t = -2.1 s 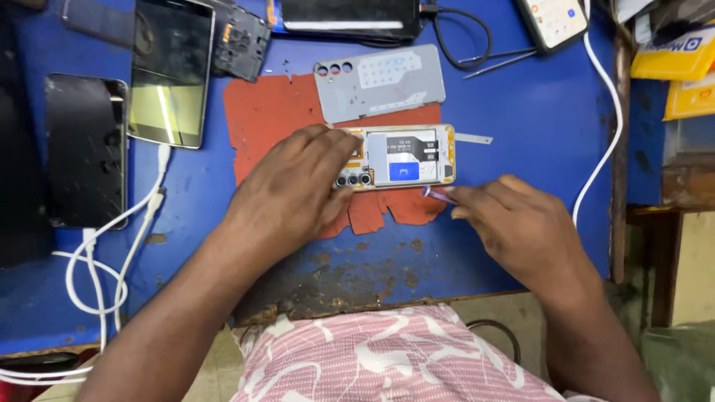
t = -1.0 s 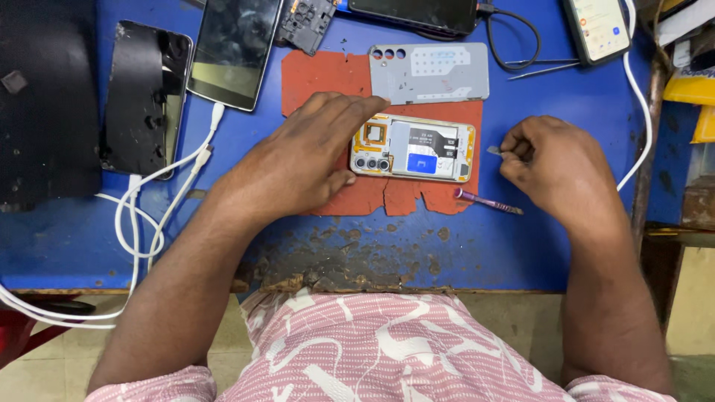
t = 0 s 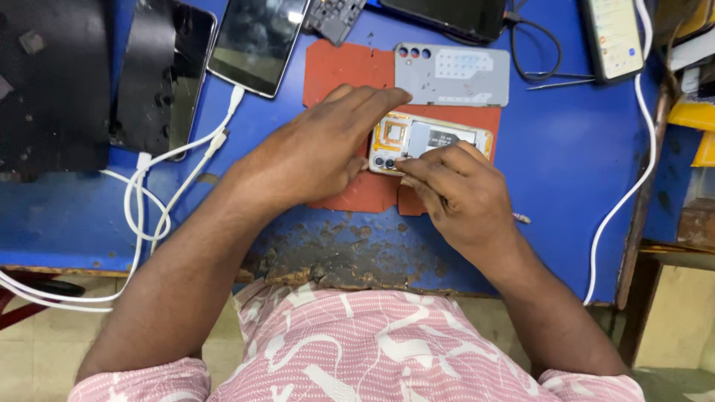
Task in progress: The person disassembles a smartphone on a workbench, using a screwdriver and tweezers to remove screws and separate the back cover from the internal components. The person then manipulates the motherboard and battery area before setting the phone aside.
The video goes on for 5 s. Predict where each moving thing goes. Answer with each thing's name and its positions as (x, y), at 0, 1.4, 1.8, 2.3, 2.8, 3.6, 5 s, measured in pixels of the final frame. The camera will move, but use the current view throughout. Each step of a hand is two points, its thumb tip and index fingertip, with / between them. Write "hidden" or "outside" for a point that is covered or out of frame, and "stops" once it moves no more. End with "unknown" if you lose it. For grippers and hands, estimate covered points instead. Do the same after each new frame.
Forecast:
metal tweezers: (561, 80) (561, 80) (561, 80) (561, 80) (563, 107) (529, 159) (465, 159)
left hand: (364, 158)/(399, 94) (353, 155)/(397, 93) (365, 154)/(382, 124) (371, 176)/(395, 122) (369, 179)/(397, 122) (375, 176)/(403, 109) (372, 158)/(385, 96)
right hand: (408, 182)/(402, 165) (388, 193)/(381, 169) (389, 200)/(379, 173) (538, 126)/(538, 121) (569, 117)/(580, 117) (475, 169)/(486, 159) (418, 161)/(421, 147)

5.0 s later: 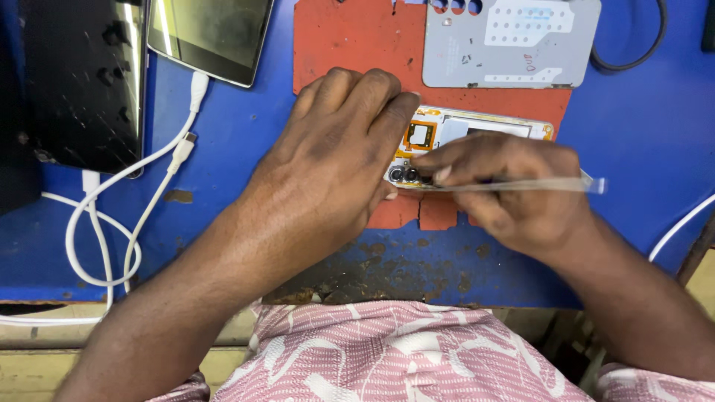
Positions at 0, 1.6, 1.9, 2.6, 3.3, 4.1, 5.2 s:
purple screwdriver: (544, 229) (544, 229) (528, 218) (443, 196) (401, 205) (403, 195) (405, 195)
metal tweezers: (514, 185) (628, 162) (634, 170) stops
triple camera lens cover: (409, 174) hidden (531, 51) stops
right hand: (449, 183)/(455, 168) (660, 191)/(651, 183) (536, 228)/(553, 219) (429, 191)/(469, 172) (413, 214)/(393, 221) (418, 187)/(392, 190) (415, 193)/(399, 190)

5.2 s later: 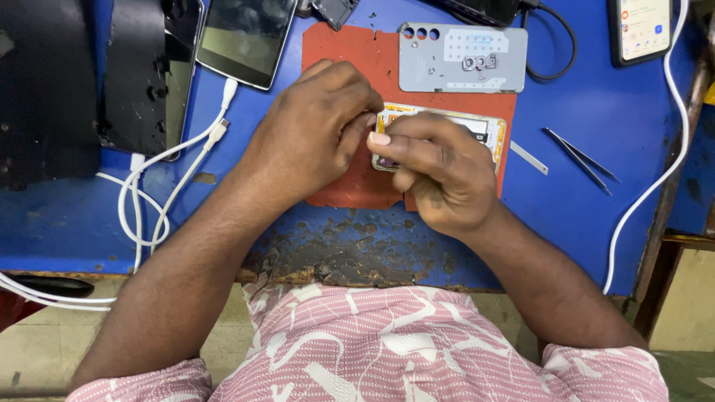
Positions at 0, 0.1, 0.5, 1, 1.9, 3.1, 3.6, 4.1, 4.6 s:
purple screwdriver: (387, 161) (388, 161) (393, 160) (441, 163) (418, 164) hidden (413, 166) hidden hidden
left hand: (369, 123)/(373, 107) (368, 120)/(370, 108) (362, 140)/(364, 128) (371, 169)/(369, 156) (372, 170)/(369, 154) (377, 168)/(373, 153) (369, 169)/(371, 156) (376, 164)/(369, 155) (370, 170)/(372, 158)
right hand: (396, 166)/(379, 147) (401, 163)/(378, 146) (400, 157)/(398, 135) (435, 163)/(449, 133) (425, 176)/(414, 172) (421, 175)/(412, 157) (425, 168)/(421, 149) (423, 171)/(420, 150) (423, 174)/(420, 155)

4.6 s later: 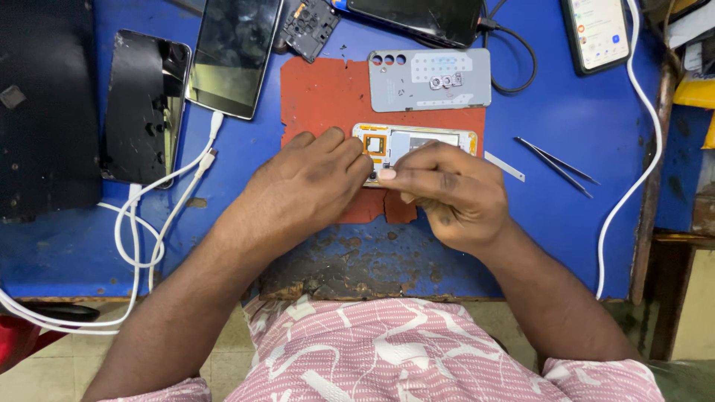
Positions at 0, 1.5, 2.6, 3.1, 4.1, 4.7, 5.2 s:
purple screwdriver: hidden hidden (459, 155) (468, 149) (463, 147) (490, 143) (406, 174)
left hand: (348, 187)/(350, 175) (358, 180)/(349, 169) (387, 181)/(379, 176) (388, 176)/(376, 171) (386, 172)/(377, 165) (384, 156)/(378, 141) (364, 137)/(352, 136)
right hand: (396, 187)/(387, 169) (404, 187)/(388, 177) (457, 158)/(483, 126) (464, 155)/(494, 117) (453, 148)/(478, 117) (475, 140)/(504, 120) (410, 171)/(423, 148)

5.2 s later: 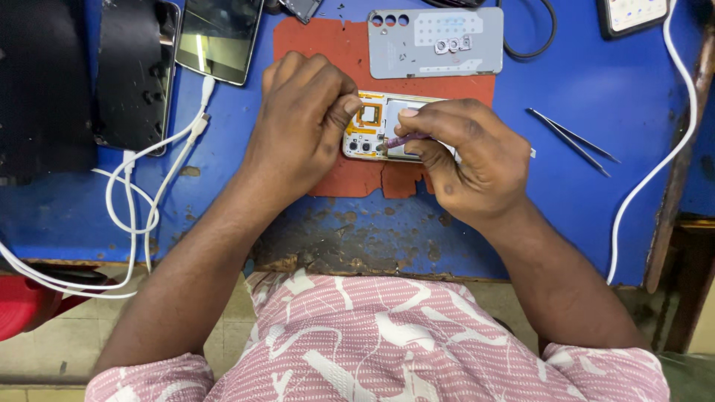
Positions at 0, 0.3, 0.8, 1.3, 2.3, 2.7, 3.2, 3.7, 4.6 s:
purple screwdriver: (400, 141) (442, 129) (532, 78) (472, 103) (410, 114) (385, 119) (393, 123) (391, 123) (387, 122)
left hand: (359, 102)/(346, 101) (385, 149)/(370, 131) (404, 54)/(412, 56) (367, 164)/(373, 70) (353, 148)/(358, 55) (332, 36)/(332, 31) (361, 118)/(362, 104) (362, 128)/(368, 111) (370, 130)/(370, 113)
right hand: (405, 139)/(417, 112) (445, 130)/(474, 94) (537, 73)/(591, 53) (477, 99)/(514, 63) (396, 128)/(376, 119) (394, 119)/(378, 92) (409, 115)/(389, 97) (400, 122)/(389, 106) (394, 119)/(390, 92)

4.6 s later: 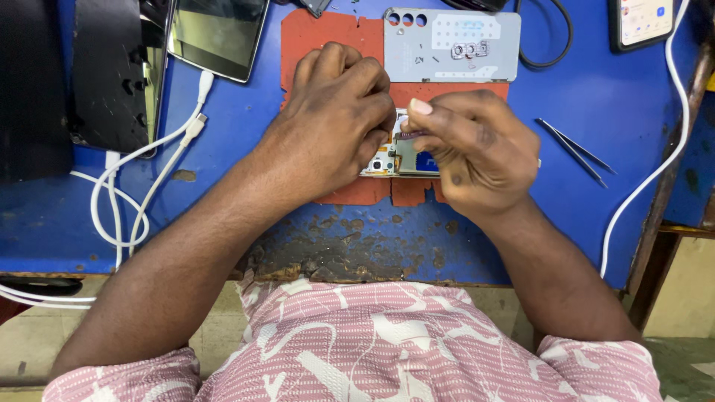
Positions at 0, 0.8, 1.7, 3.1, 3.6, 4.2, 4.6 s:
purple screwdriver: (409, 134) (506, 72) (427, 108) (403, 108) (409, 105) (408, 103) (424, 103)
left hand: (381, 137)/(383, 119) (405, 66)/(406, 60) (364, 119)/(365, 101) (370, 130)/(375, 106) (366, 126)/(373, 107) (370, 127)/(376, 106) (373, 127)/(379, 105)
right hand: (413, 130)/(420, 106) (500, 72)/(561, 36) (421, 102)/(435, 72) (423, 99)/(408, 80) (416, 97)/(409, 76) (416, 100)/(411, 72) (427, 93)/(432, 58)

